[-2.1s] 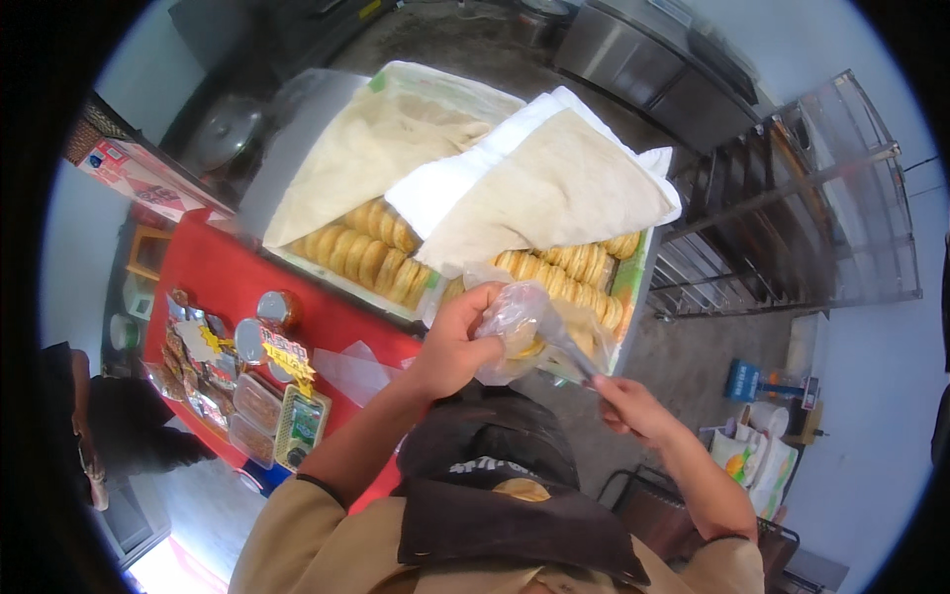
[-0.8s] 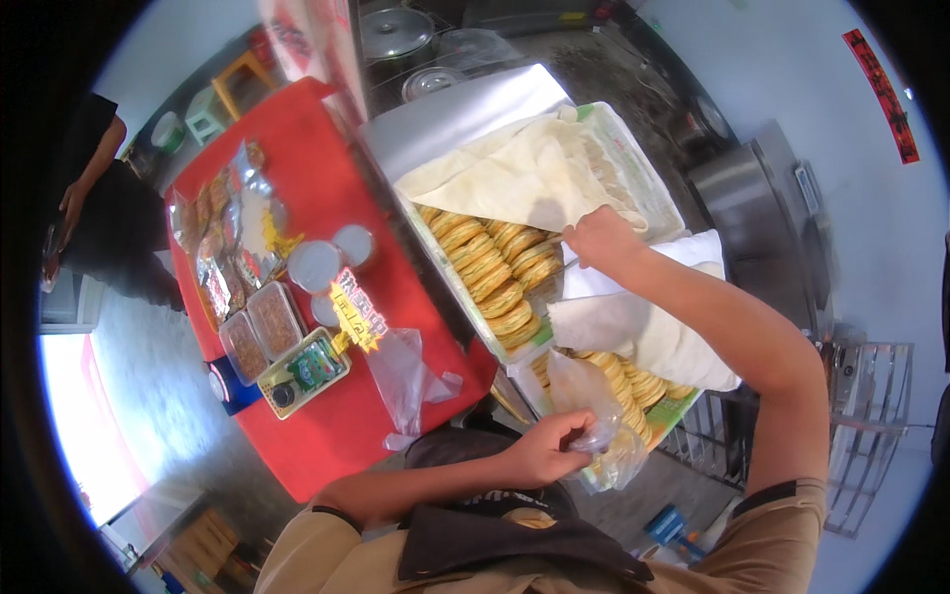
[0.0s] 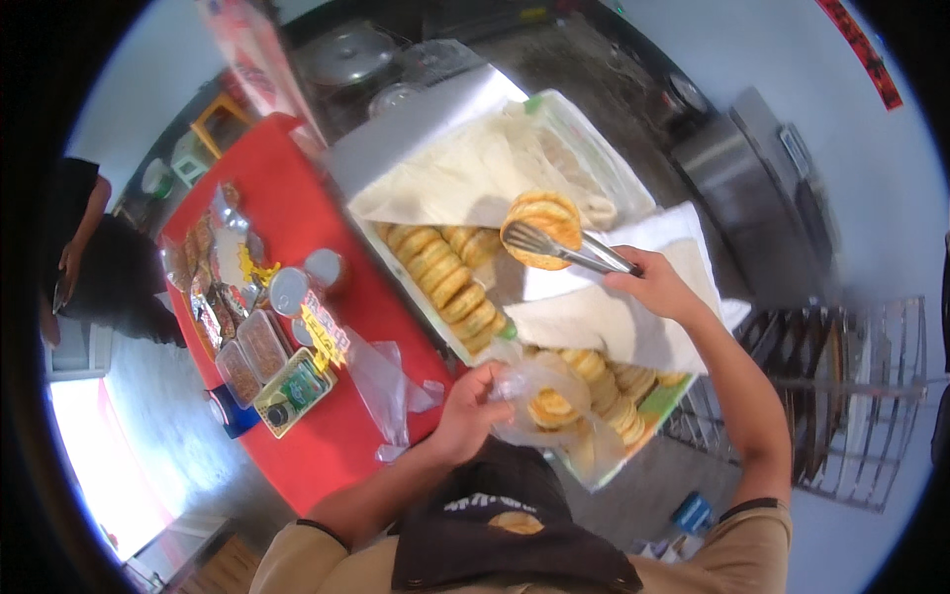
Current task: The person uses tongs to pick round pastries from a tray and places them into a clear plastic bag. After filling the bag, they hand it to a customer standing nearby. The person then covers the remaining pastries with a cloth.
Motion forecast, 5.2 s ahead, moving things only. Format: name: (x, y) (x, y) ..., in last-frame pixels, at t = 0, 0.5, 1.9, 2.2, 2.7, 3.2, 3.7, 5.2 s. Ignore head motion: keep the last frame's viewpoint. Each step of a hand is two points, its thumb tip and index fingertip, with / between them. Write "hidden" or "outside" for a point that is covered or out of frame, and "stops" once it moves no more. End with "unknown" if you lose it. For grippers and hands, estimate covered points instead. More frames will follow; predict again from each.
metal tongs: (572, 252) (587, 451) (492, 223) (492, 234) (530, 236) (520, 245) (639, 283) (517, 228)
clear plastic bag: (546, 404) (552, 418) (528, 407) (527, 402) (533, 404) (538, 403) (536, 405) (487, 394)
round golden pastries: (542, 230) (562, 430) hidden hidden hidden hidden hidden hidden
round golden pastries: hidden hidden (469, 244) (481, 248) (481, 248) (484, 256) (603, 259) hidden
left hand: (511, 409)/(517, 378) (535, 418)/(542, 401) (583, 434)/(589, 424) (582, 423)/(588, 418) (575, 408)/(587, 401) (561, 392)/(570, 396) (535, 400)/(537, 392) (567, 427)/(565, 416)
right hand: (605, 283)/(604, 262) (617, 476)/(594, 484) (523, 234)/(515, 211) (521, 232)/(516, 221) (558, 245)/(561, 227) (547, 246)/(547, 234) (681, 323)/(668, 324) (548, 226)/(547, 225)

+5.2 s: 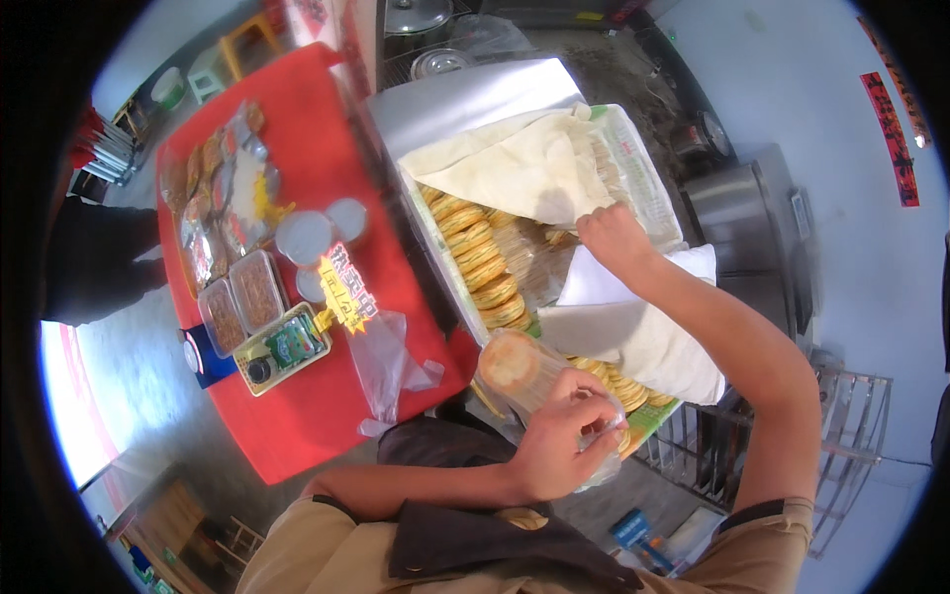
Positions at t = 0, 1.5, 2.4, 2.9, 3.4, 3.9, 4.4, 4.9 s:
metal tongs: (567, 229) (579, 429) (547, 242) (550, 202) (544, 212) (536, 203) (534, 206) (562, 229)
clear plastic bag: (540, 392) (613, 415) (563, 412) (538, 393) (540, 390) (540, 389) (543, 391) (552, 406)
round golden pastry: (558, 235) (589, 414) hidden hidden hidden hidden hidden hidden
left hand: (615, 434)/(616, 424) (583, 447)/(606, 399) (592, 488)/(622, 421) (599, 489)/(629, 416) (599, 484)/(630, 413) (602, 483)/(631, 410) (596, 483)/(627, 413) (589, 472)/(613, 402)
right hand: (597, 235)/(597, 234) (605, 472)/(583, 477) (582, 261)/(594, 248) (584, 217)/(593, 199) (573, 226)/(582, 206) (572, 208)/(573, 200) (558, 209)/(559, 202) (584, 253)/(600, 248)

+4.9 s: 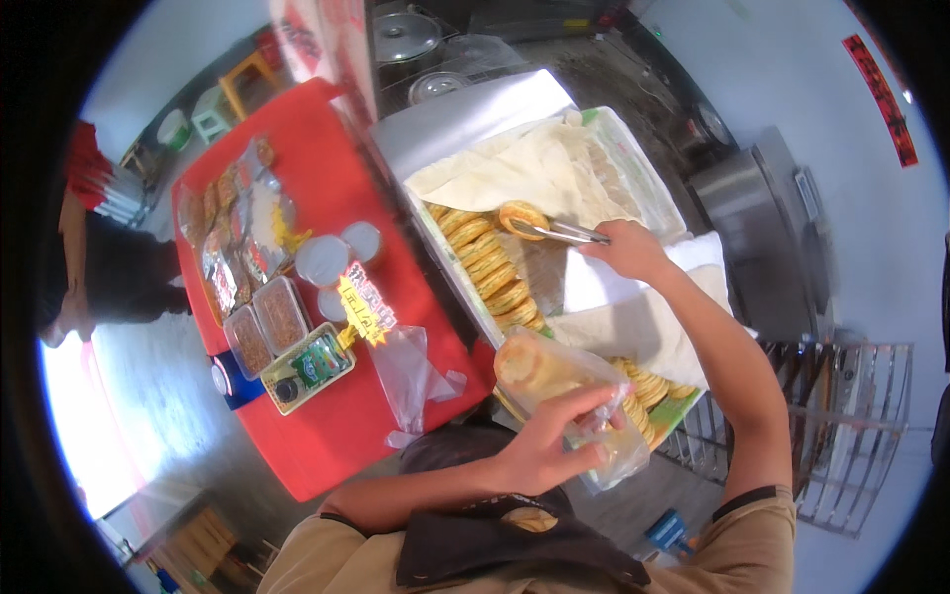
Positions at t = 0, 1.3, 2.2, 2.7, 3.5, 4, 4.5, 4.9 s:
metal tongs: (564, 232) (640, 421) (627, 424) stops
clear plastic bag: (561, 394) (741, 518) outside outside (168, 429) (165, 415) (140, 433) outside
clear plastic bag: (411, 382) (411, 382) (411, 382) (411, 382) (396, 358) (429, 398) (515, 476) (539, 517)
left hand: (601, 454)/(621, 386) (618, 381)/(619, 346) (529, 506)/(552, 452) (322, 516)/(358, 495) (95, 436)/(95, 411) (98, 400)/(112, 398) (134, 431)/(129, 437) (521, 501)/(528, 481)
right hand: (585, 250)/(601, 245) (634, 453)/(633, 446) (647, 477)/(652, 441) (325, 572)/(333, 547) (414, 380)/(425, 388) (461, 409)/(464, 406) (543, 469)/(537, 466) (559, 506)/(556, 499)

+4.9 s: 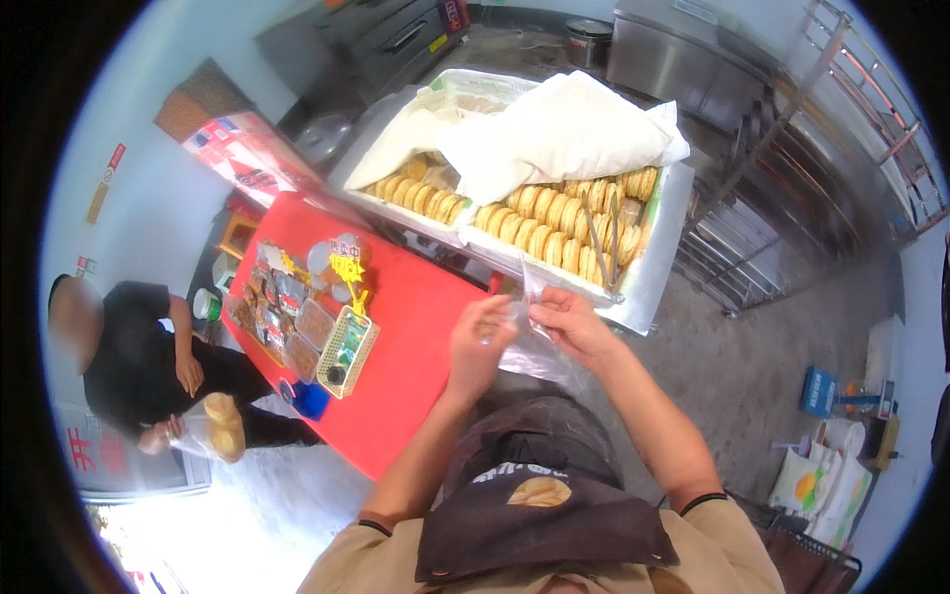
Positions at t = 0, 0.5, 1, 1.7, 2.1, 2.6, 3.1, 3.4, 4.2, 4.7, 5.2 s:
clear plastic bag: (530, 334) (513, 333) (324, 348) (236, 434) (214, 449) (210, 457) (214, 450) (200, 458) (183, 405) (197, 427) (191, 444)
left hand: (503, 325)/(497, 301) (475, 309)/(478, 312) (311, 320)/(320, 319) (269, 463)/(269, 462) (225, 453)/(225, 454) (185, 467)/(188, 461) (184, 462)/(189, 463) (180, 461)/(181, 460) (174, 441)/(176, 436) (175, 456)/(178, 454) (164, 451)/(169, 446)
right hand: (533, 306)/(529, 302) (487, 288)/(487, 311) (404, 307)/(410, 287) (299, 406)/(299, 397) (263, 377)/(260, 375) (375, 361)/(372, 365) (544, 397)/(538, 397) (537, 415)/(532, 416) (513, 395)/(508, 397) (532, 408)/(527, 409) (522, 400)/(518, 402)

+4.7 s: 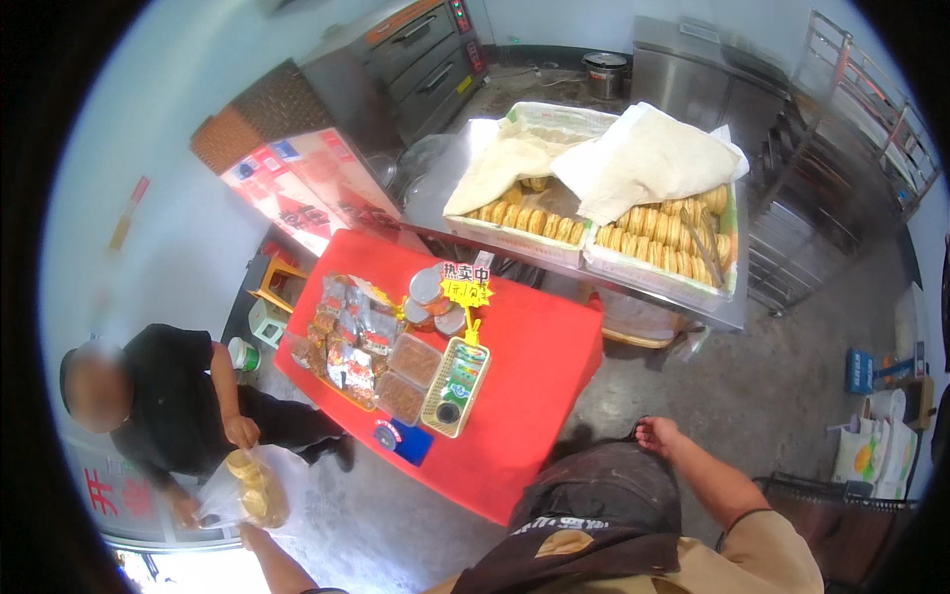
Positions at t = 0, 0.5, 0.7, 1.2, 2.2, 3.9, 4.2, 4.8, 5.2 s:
metal tongs: (704, 245) (704, 245) (704, 245) (704, 245) (708, 231) (785, 303) (785, 299) (609, 207) (620, 199)
clear plastic bag: (267, 487) (262, 507) (266, 492) (279, 482) stops
white padded cloth with beige lining: (649, 160) (649, 160) (649, 160) (649, 160) (649, 160) (676, 207) stops
cream cloth: (505, 168) (505, 168) (505, 168) (505, 168) (505, 168) (505, 168) (505, 168) (509, 176) (516, 146)
left hand: (232, 521)/(236, 518) (220, 515)/(225, 510) (227, 512)/(233, 508) (233, 499)/(240, 499) (380, 413)/(376, 410) (604, 259)/(591, 230) (563, 256)/(543, 243) (553, 186)/(555, 168) (485, 147)/(484, 142)
right hand: (645, 418)/(638, 421) (635, 412)/(630, 415) (643, 410)/(638, 413) (675, 360)/(671, 363) (707, 260)/(714, 241) (765, 325)/(769, 328) (761, 313)/(763, 318) (612, 234)/(619, 233) (620, 225)/(630, 228)

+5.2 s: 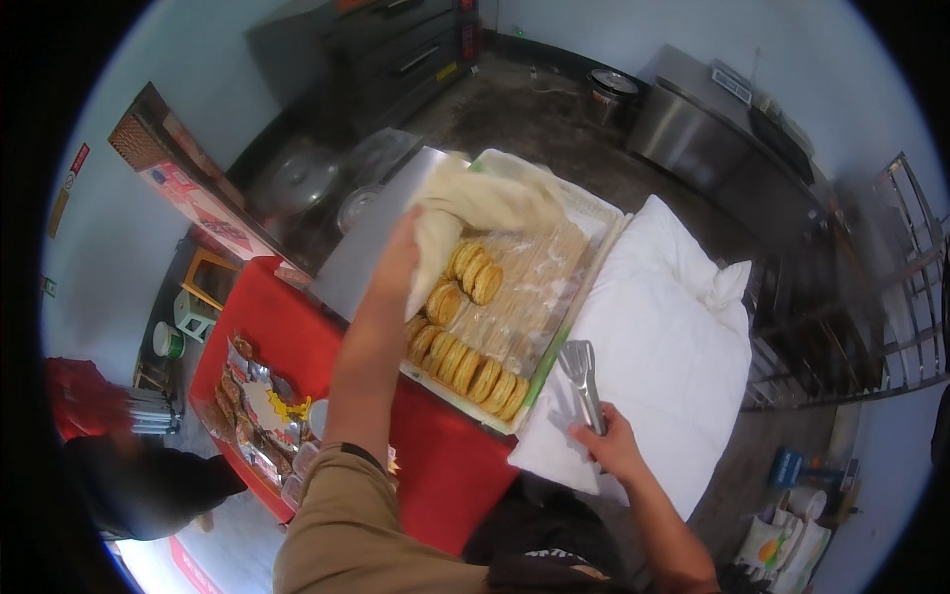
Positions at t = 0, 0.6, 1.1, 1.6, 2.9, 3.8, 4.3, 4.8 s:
metal tongs: (583, 386) (495, 262) (487, 254) (493, 261) (446, 284) (471, 240) (502, 236) (536, 289)
cream cloth: (468, 211) (403, 244) (405, 244) (406, 246) (405, 244) (397, 253) (396, 247) (397, 245)
round golden pastries: (482, 278) (482, 278) (483, 282) (487, 286) (459, 317) (463, 311) stops
round golden pastries: (466, 260) (466, 260) (466, 260) (466, 260) (466, 260) (463, 264) (488, 261) (522, 313)
left hand: (421, 220)/(422, 207) (392, 242)/(371, 238) (400, 244)/(384, 244) (398, 245)/(382, 245) (395, 242)/(381, 243) (364, 254)/(370, 252) (366, 248)/(366, 248) (364, 241)/(362, 247)
right hand: (571, 427)/(583, 415) (529, 260)/(504, 239) (507, 239)/(489, 235) (505, 240)/(500, 239) (469, 270)/(463, 271) (482, 214)/(472, 213) (525, 227)/(519, 219) (557, 274)/(551, 266)

